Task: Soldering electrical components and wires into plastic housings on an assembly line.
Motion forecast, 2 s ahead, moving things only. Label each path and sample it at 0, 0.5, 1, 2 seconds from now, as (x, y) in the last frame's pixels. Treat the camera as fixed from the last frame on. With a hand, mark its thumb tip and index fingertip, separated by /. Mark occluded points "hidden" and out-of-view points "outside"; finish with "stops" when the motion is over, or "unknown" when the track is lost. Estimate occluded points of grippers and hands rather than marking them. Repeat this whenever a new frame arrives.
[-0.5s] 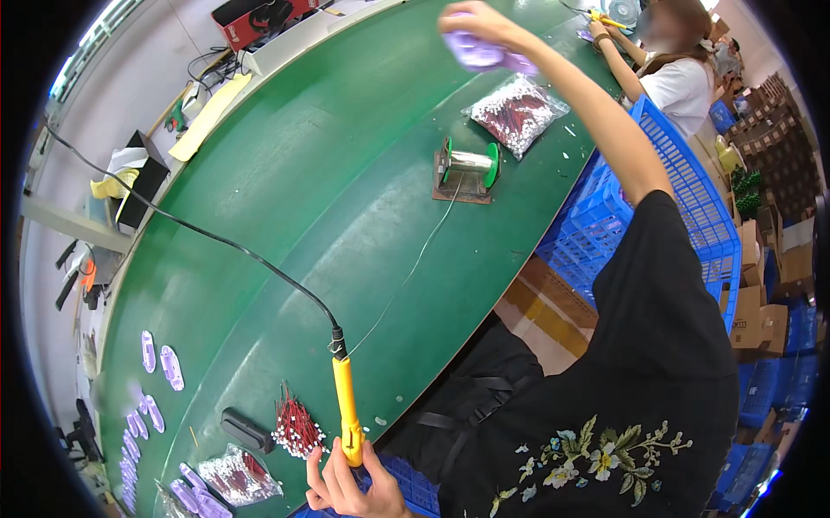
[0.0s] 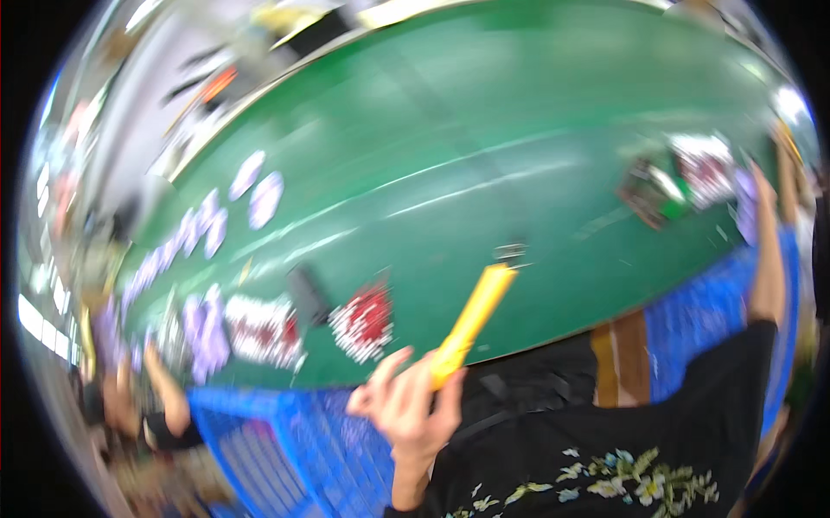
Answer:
yellow soldering iron: (459, 343) (463, 318) (443, 266) (507, 217)
bunch of purple plastic housings: (746, 205) (683, 270) stops
left hand: (453, 371)/(433, 360) (459, 353)/(432, 330) (432, 303)/(410, 277) (222, 337)/(200, 342)

